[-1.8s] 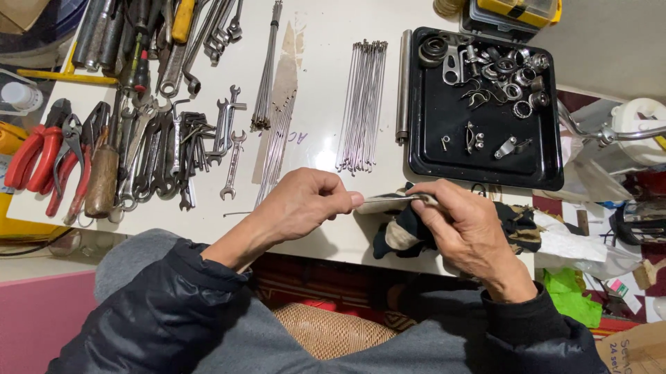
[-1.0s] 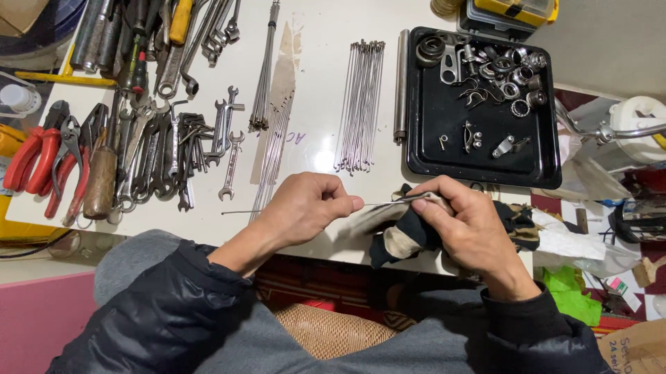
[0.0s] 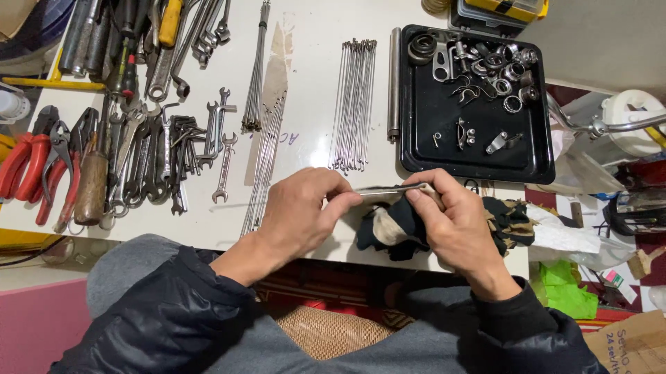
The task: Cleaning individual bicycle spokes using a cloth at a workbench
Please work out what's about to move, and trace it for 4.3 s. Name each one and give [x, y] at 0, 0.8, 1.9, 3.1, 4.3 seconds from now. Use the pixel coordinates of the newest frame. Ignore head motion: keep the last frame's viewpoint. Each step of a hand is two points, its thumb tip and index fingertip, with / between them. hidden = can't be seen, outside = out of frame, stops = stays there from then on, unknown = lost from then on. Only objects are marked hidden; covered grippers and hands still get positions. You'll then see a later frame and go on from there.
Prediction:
black and cream striped cloth: [393, 222] [392, 214] [401, 218] [395, 194] [407, 207]
thin metal bicycle spoke: [317, 197] [323, 207] [322, 194] [330, 223] [336, 224]
left hand: [358, 197]/[347, 199] [356, 195]/[347, 217] [353, 197]/[342, 207] [366, 195]/[361, 217] [359, 195]/[354, 218]
right hand: [415, 197]/[403, 189] [410, 194]/[403, 188] [428, 180]/[421, 173] [412, 189]/[415, 179] [449, 157]/[452, 146]

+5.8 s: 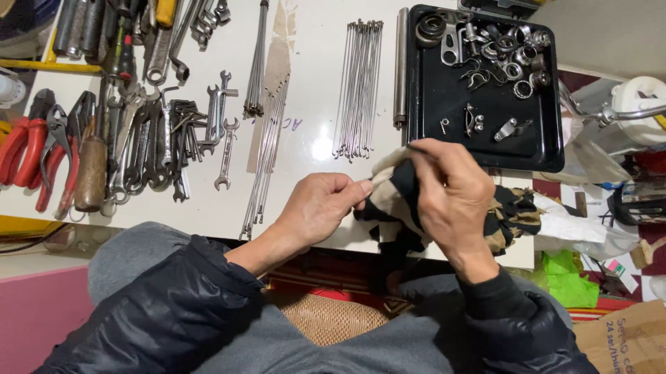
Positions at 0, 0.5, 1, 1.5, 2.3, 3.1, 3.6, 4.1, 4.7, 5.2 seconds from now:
black and cream striped cloth: [398, 197] [388, 186] [396, 189] [418, 189] [446, 188] [499, 188] [508, 189] [501, 194] [376, 217] [387, 206]
thin metal bicycle spoke: [335, 213] [334, 219] [336, 230] [349, 215] [345, 214] [359, 141] [360, 103] hidden hidden hidden
left hand: [369, 181]/[361, 206] [372, 186]/[365, 209] [377, 188]/[372, 211] [370, 193]/[376, 205] [355, 206]/[366, 204] [376, 96]/[372, 99] [363, 82]/[364, 83] [321, 126]/[302, 127] [264, 179]/[239, 173] [248, 169]/[243, 186]
right hand: [414, 151]/[410, 144] [404, 162]/[399, 152] [404, 168]/[402, 158] [459, 140]/[462, 128] [503, 129]/[509, 118] [587, 131]/[591, 121] [580, 135]/[579, 125] [566, 136]/[564, 129] [368, 221]/[375, 171] [400, 209]/[391, 173]

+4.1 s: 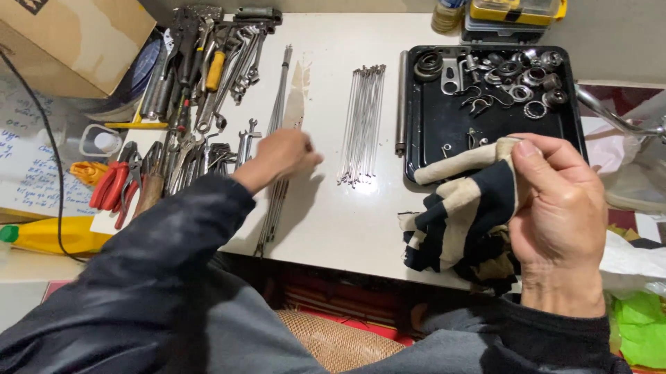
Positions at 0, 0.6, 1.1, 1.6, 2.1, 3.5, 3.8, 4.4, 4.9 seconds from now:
black and cream striped cloth: [466, 208] [369, 236] [391, 229] [379, 216] [373, 209] [388, 202] [434, 174] [447, 170] [405, 192]
thin metal bicycle spoke: hidden [275, 194] [264, 187] [309, 177] [395, 171] [407, 171] [426, 174] [427, 174] [413, 167]
left hand: [322, 156]/[309, 158] [280, 204]/[261, 199] [263, 195]/[261, 209] [302, 186]/[307, 186] [356, 200]/[356, 205] [346, 212]/[359, 215] [347, 213]/[363, 213] [351, 216]/[362, 212] [357, 209]/[364, 213]
right hand: [520, 147]/[518, 141] [360, 240]/[368, 193] [403, 231]/[393, 197] [390, 207]/[394, 174] [391, 178]/[399, 164] [406, 180]/[411, 166] [464, 144]/[468, 129] [483, 136]/[490, 130] [426, 159]/[436, 140]

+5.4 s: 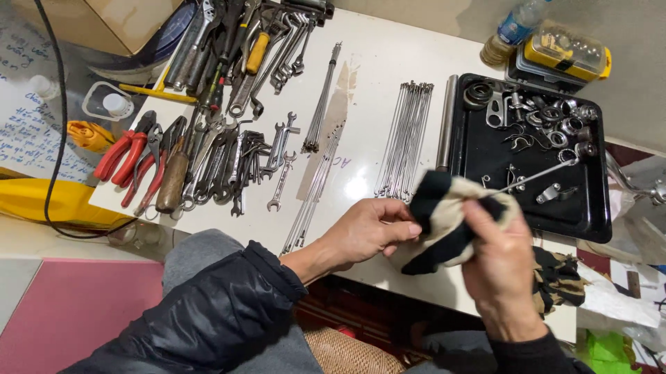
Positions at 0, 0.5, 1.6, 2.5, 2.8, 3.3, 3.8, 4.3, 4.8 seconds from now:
black and cream striped cloth: [450, 220] [503, 205] [448, 236] [425, 253] [442, 222] [464, 215] [441, 226] [429, 226] [477, 219]
thin metal bicycle spoke: [491, 193] [499, 207] [466, 150] [456, 169] [471, 174] [480, 197] [476, 188] [471, 190] [484, 202]
left hand: [419, 231]/[415, 235] [422, 237]/[428, 240] [409, 203]/[423, 199] [419, 231]/[397, 232] [415, 215]/[419, 237] [423, 240]/[417, 260] [423, 222]/[419, 249] [414, 226]/[401, 245] [417, 231]/[411, 237]
right hand: [469, 204]/[479, 195] [545, 188]/[559, 181] [471, 238]/[467, 201] [445, 249]/[451, 251] [473, 231]/[470, 224] [497, 191]/[538, 172] [465, 198]/[456, 193] [445, 206]/[446, 211] [526, 188]/[520, 185]

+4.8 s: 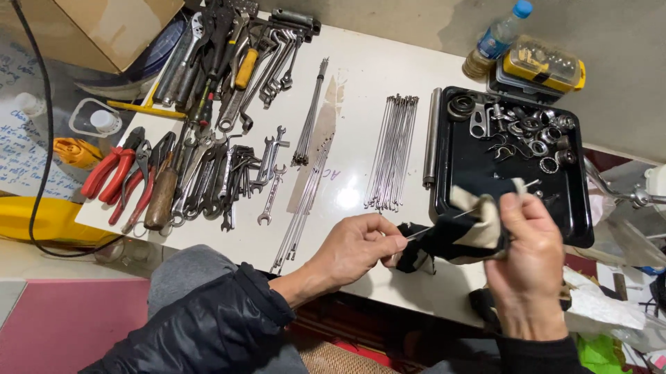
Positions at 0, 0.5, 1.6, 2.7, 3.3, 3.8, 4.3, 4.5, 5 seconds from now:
black and cream striped cloth: [463, 229] [477, 221] [431, 235] [435, 230] [466, 220] [449, 234] [447, 243] [443, 244] [443, 251]
thin metal bicycle spoke: [468, 212] [469, 213] [474, 199] [424, 220] [388, 229] [380, 245] [372, 244] [376, 247] [370, 237]
left hand: [405, 242]/[399, 248] [404, 247]/[406, 254] [402, 235]/[408, 228] [404, 224]/[410, 226] [398, 225]/[398, 226] [396, 242]/[395, 241] [395, 240]/[397, 238] [396, 245]/[399, 244] [390, 237]/[392, 236]
right hand: [508, 198]/[502, 194] [522, 193]/[518, 194] [442, 216]/[446, 221] [450, 218]/[455, 206] [504, 201]/[518, 182] [468, 218]/[474, 202] [474, 226]/[474, 208] [469, 231]/[470, 223] [469, 239]/[468, 226]

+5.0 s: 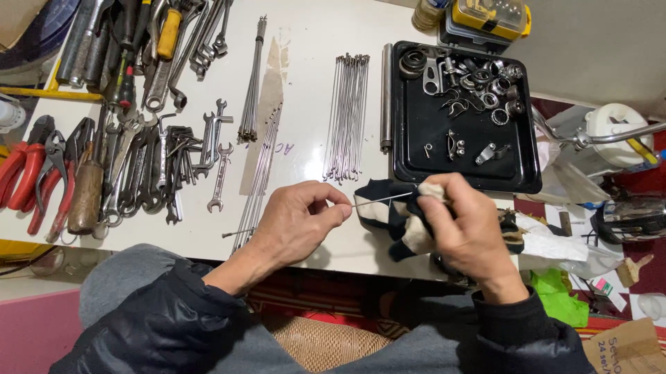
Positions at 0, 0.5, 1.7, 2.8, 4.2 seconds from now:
thin metal bicycle spoke: [325, 212] [332, 220] [334, 223] [333, 223] [336, 218]
left hand: [345, 210]/[347, 208] [353, 215]/[356, 210] [356, 218]/[358, 210] [356, 218]/[358, 210] [355, 208]/[341, 218]
right hand: [424, 200]/[422, 187] [442, 185]/[431, 183] [444, 174]/[439, 168] [440, 175]/[445, 165] [423, 175]/[436, 159]

